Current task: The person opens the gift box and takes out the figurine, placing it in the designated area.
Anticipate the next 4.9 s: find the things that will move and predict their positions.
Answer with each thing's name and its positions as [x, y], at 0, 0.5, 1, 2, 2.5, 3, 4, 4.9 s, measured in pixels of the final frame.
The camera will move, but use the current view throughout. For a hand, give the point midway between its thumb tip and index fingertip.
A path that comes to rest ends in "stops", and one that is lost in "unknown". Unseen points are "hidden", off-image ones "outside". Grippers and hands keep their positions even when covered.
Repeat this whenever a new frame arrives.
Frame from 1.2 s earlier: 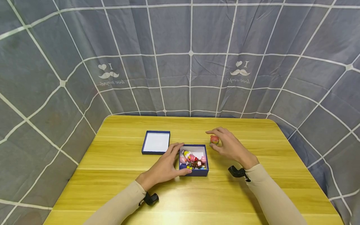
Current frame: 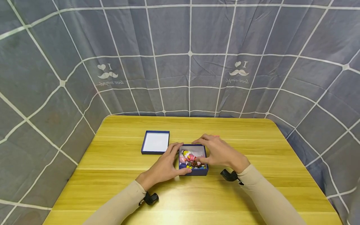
pink and white figurine with red hat: [190, 156] [190, 156] [190, 156] [190, 155] [191, 155] [193, 154] [194, 149] [199, 147]
right hand: [193, 153] [188, 156] [184, 156] [184, 158] [186, 158] [186, 158] [187, 151] [192, 149]

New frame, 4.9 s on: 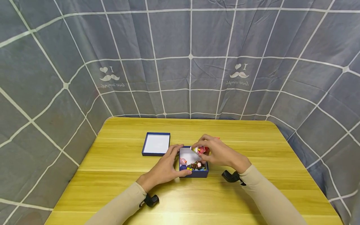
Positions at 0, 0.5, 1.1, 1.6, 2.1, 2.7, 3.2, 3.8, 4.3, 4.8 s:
pink and white figurine with red hat: [201, 150] [202, 147] [206, 146] [209, 145] [214, 144] [220, 144] [223, 145] [226, 144] stops
right hand: [194, 152] [196, 149] [200, 148] [203, 147] [209, 147] [216, 147] [220, 147] [222, 146] [224, 144] [225, 144]

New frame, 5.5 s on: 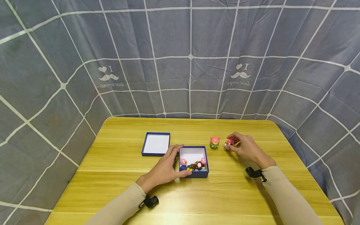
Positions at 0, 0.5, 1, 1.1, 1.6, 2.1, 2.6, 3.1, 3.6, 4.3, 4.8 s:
right hand: [226, 143] [226, 142] [226, 141] [226, 141] [226, 141] [226, 141] [226, 140] [225, 141] [223, 142] [219, 144] [217, 146]

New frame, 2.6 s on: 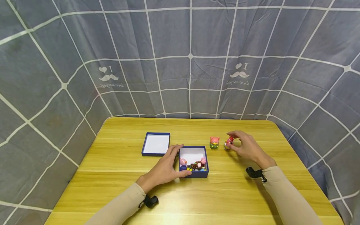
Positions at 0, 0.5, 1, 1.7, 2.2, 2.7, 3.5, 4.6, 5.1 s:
right hand: [226, 140] [225, 140] [223, 141] [219, 143] [217, 146] [214, 148] [207, 152] [196, 157] [193, 160]

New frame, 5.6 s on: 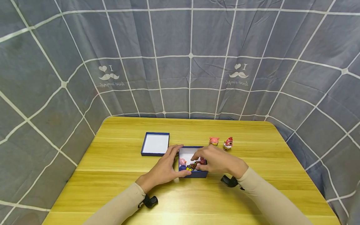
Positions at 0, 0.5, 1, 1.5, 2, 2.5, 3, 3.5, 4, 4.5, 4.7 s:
brown figurine: [194, 166] [194, 165] [194, 165] [194, 163] [195, 158] [196, 155] [199, 151] [203, 147] [208, 146] [214, 144] [217, 142]
right hand: [193, 165] [192, 167] [193, 167] [192, 165] [190, 159] [191, 155] [193, 151] [197, 147] [202, 147] [206, 145] [209, 144]

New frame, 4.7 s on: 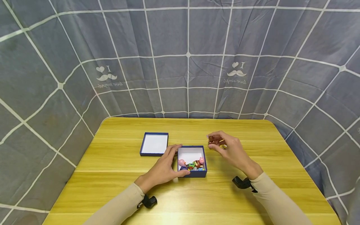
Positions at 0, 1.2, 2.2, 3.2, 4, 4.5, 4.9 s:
brown figurine: [215, 141] [231, 135] [244, 135] [243, 139] [243, 144] stops
right hand: [207, 142] [227, 136] [241, 135] [240, 138] [238, 145] stops

